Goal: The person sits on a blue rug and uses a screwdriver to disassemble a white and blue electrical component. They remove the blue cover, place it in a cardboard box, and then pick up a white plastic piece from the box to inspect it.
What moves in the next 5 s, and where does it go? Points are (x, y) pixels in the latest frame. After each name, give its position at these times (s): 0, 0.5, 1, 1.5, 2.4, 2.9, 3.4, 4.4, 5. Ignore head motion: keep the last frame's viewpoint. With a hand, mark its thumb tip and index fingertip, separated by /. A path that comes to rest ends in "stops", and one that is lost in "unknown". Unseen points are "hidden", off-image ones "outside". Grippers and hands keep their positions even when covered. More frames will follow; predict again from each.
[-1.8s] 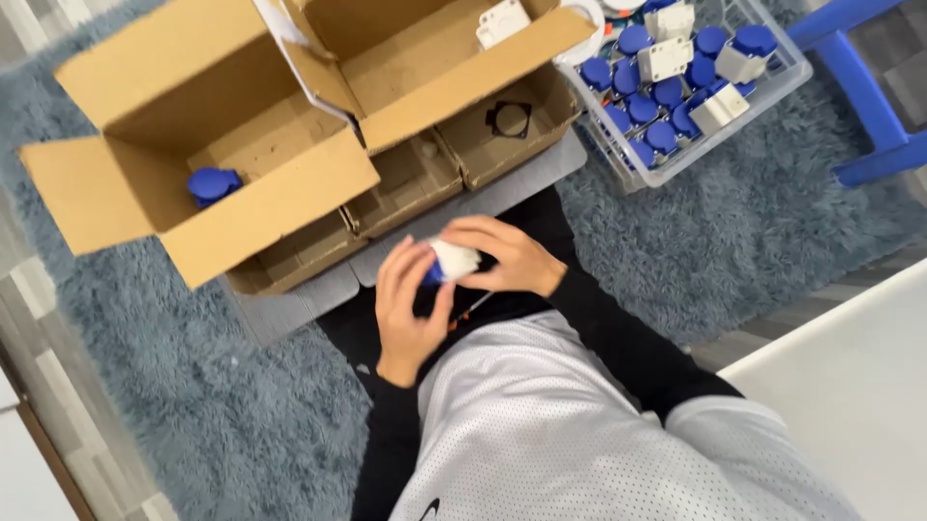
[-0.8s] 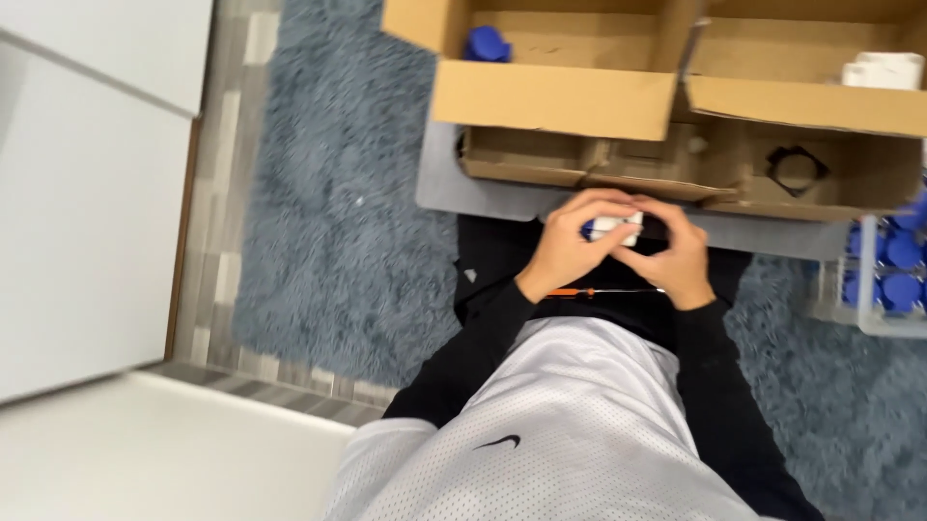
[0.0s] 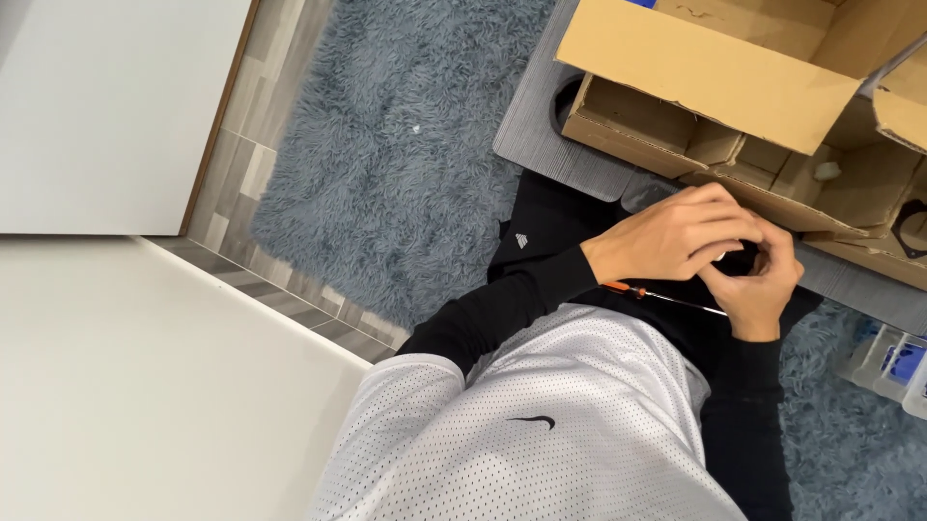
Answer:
white and blue electrical socket: (718, 252) (716, 244) (723, 250) (722, 250) (726, 244) (711, 237) (712, 232) (719, 238) (718, 239)
orange-handled screwdriver: (656, 295) (656, 295) (656, 295) (656, 295) (656, 295) (656, 295) (654, 294) (561, 232) (573, 232)
small white plastic cap: hidden hidden hidden hidden hidden (771, 194) (761, 149) hidden hidden
left hand: (743, 245)/(760, 233) (726, 245)/(760, 226) (733, 243)/(763, 247) (736, 248)/(775, 246) (746, 251)/(761, 235) (790, 210)/(783, 204) (666, 311)/(662, 302) (522, 232)/(537, 220) (543, 229)/(556, 218)
right hand: (703, 241)/(746, 219) (692, 250)/(745, 224) (687, 253)/(743, 223) (692, 252)/(744, 226) (691, 253)/(744, 223) (692, 253)/(748, 225) (691, 253)/(749, 221) (703, 259)/(753, 214) (703, 260)/(751, 214)

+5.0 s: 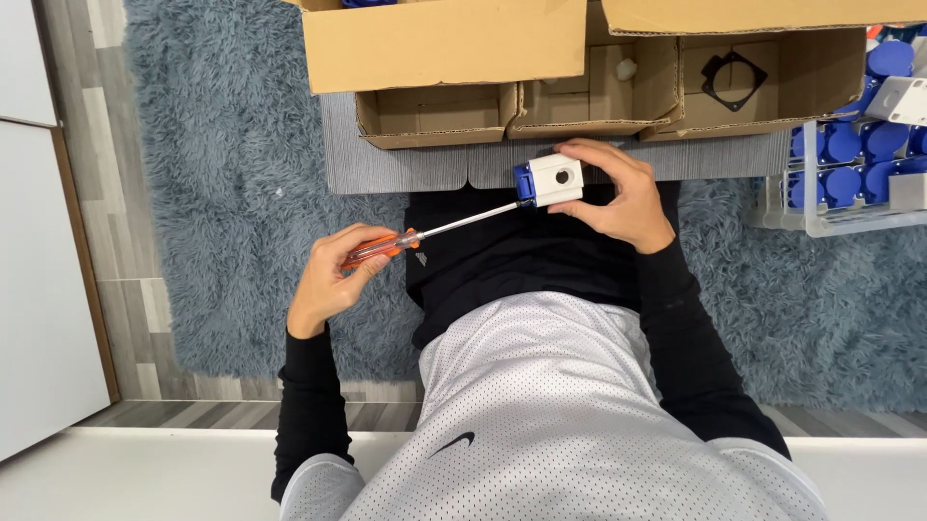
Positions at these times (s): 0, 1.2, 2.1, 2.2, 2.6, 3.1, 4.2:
left hand: (390, 251)/(397, 235) (410, 246)/(404, 229) (402, 233)/(412, 237) (402, 238)/(413, 242) (400, 253)/(390, 235) (405, 255)/(384, 233) (396, 253)/(388, 231)

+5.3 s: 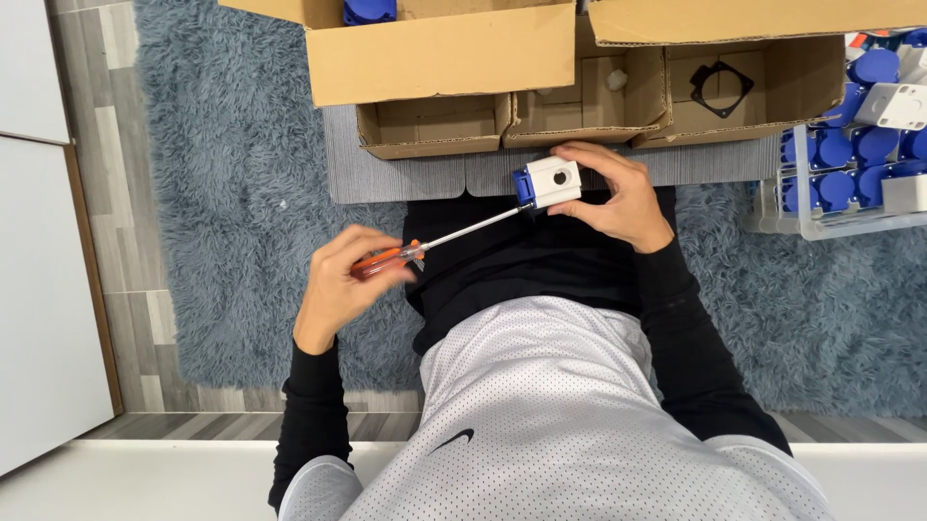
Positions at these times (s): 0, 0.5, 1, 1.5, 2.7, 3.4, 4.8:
left hand: (414, 265)/(404, 242) (397, 251)/(400, 242) (397, 261)/(395, 248) (403, 259)/(391, 247) (397, 256)/(395, 249) stops

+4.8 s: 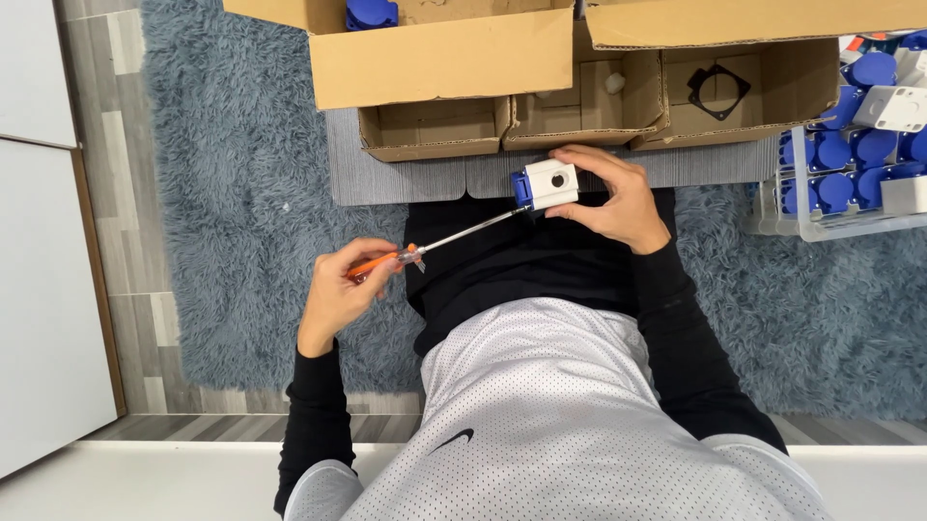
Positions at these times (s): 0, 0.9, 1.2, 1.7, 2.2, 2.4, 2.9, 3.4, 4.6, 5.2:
white and blue electrical socket: (545, 184) (547, 186) (547, 184) (547, 184) (547, 184) (547, 184) (547, 184) (547, 184) (556, 192) (563, 193)
orange-handled screwdriver: (436, 243) (483, 279) (519, 284) (515, 265) (506, 274) (512, 272) (492, 278) (498, 275) (411, 234) (439, 234)
left hand: (395, 261)/(398, 249) (444, 296)/(449, 275) (505, 297)/(496, 291) (558, 215)/(552, 220) (540, 220)/(536, 221) (520, 263)/(520, 263) (439, 143)/(441, 133) (479, 290)/(478, 272) (390, 263)/(382, 249) (420, 256)/(415, 240)
right hand: (544, 212)/(556, 153) (544, 214)/(560, 152) (608, 202)/(623, 172) (534, 257)/(533, 250) (532, 265)/(531, 256) (531, 272)/(528, 258) (527, 274)/(523, 264) (528, 270)/(535, 262) (525, 214)/(550, 178) (531, 216)/(558, 178)

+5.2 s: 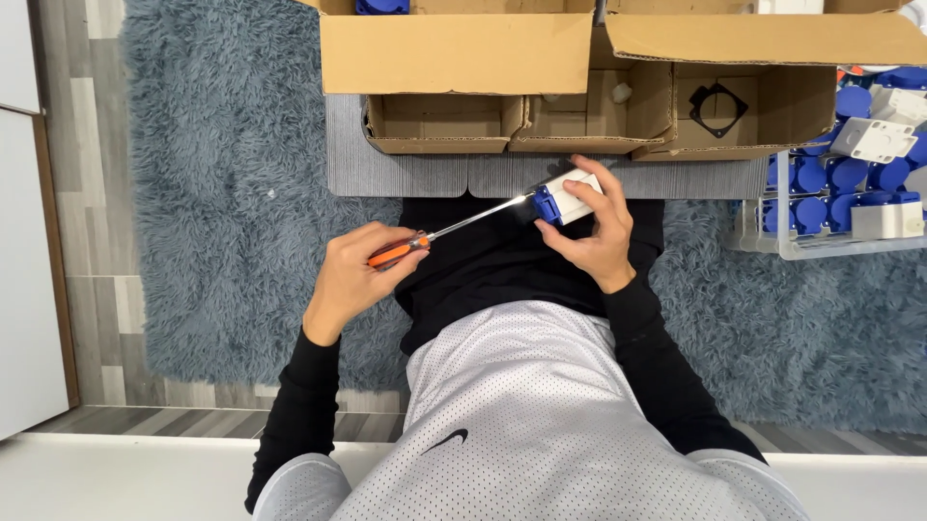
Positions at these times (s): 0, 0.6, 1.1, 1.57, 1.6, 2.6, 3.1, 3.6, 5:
orange-handled screwdriver: (445, 230) (454, 228) (454, 231) (456, 229) (456, 229) (454, 233) (449, 234) (446, 234) (491, 234)
left hand: (424, 251)/(420, 235) (430, 251)/(425, 235) (432, 254)/(427, 237) (433, 250)/(430, 240) (433, 249)/(431, 240) (429, 275)/(419, 241) (426, 274)/(413, 241) (406, 247)/(409, 239) (478, 304)/(487, 268)
right hand: (537, 217)/(567, 181) (535, 219)/(566, 181) (535, 220)/(566, 181) (535, 221)/(565, 181) (535, 221)/(565, 181) (535, 222)/(565, 182) (535, 224)/(566, 182) (533, 224)/(564, 181) (544, 235)/(585, 185)

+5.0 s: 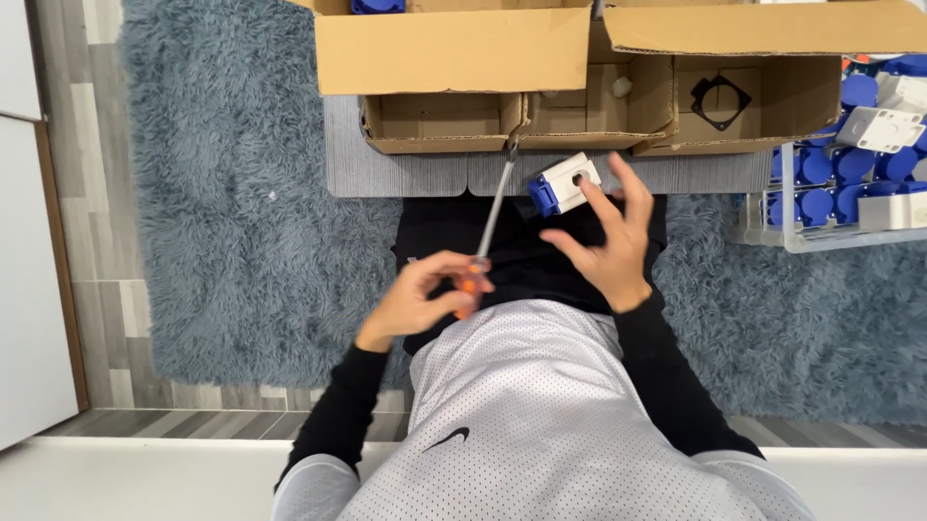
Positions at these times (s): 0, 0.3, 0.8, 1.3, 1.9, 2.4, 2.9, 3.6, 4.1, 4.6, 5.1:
white and blue electrical socket: (563, 185) (567, 186) (572, 197) (515, 192) (505, 186) stops
orange-handled screwdriver: (488, 232) (581, 221) (677, 254) (669, 239) (641, 228) (636, 221) (635, 219) (632, 218) (628, 219) (624, 221) (629, 215)
left hand: (476, 303)/(485, 266) (585, 298)/(581, 249) (558, 220)/(581, 215) (522, 226)/(532, 176) (526, 206)/(512, 168) (528, 205)/(512, 166) (529, 206)/(512, 166) (519, 208)/(512, 166) stops
right hand: (542, 232)/(582, 180) (595, 306)/(581, 245) (742, 276)/(730, 253) (748, 251)/(746, 238) (701, 238)/(702, 229) (696, 230)/(696, 220) (702, 222)/(690, 218) (672, 240)/(683, 224) (675, 222)/(676, 212) (674, 208)/(665, 211) (673, 232)/(685, 211)

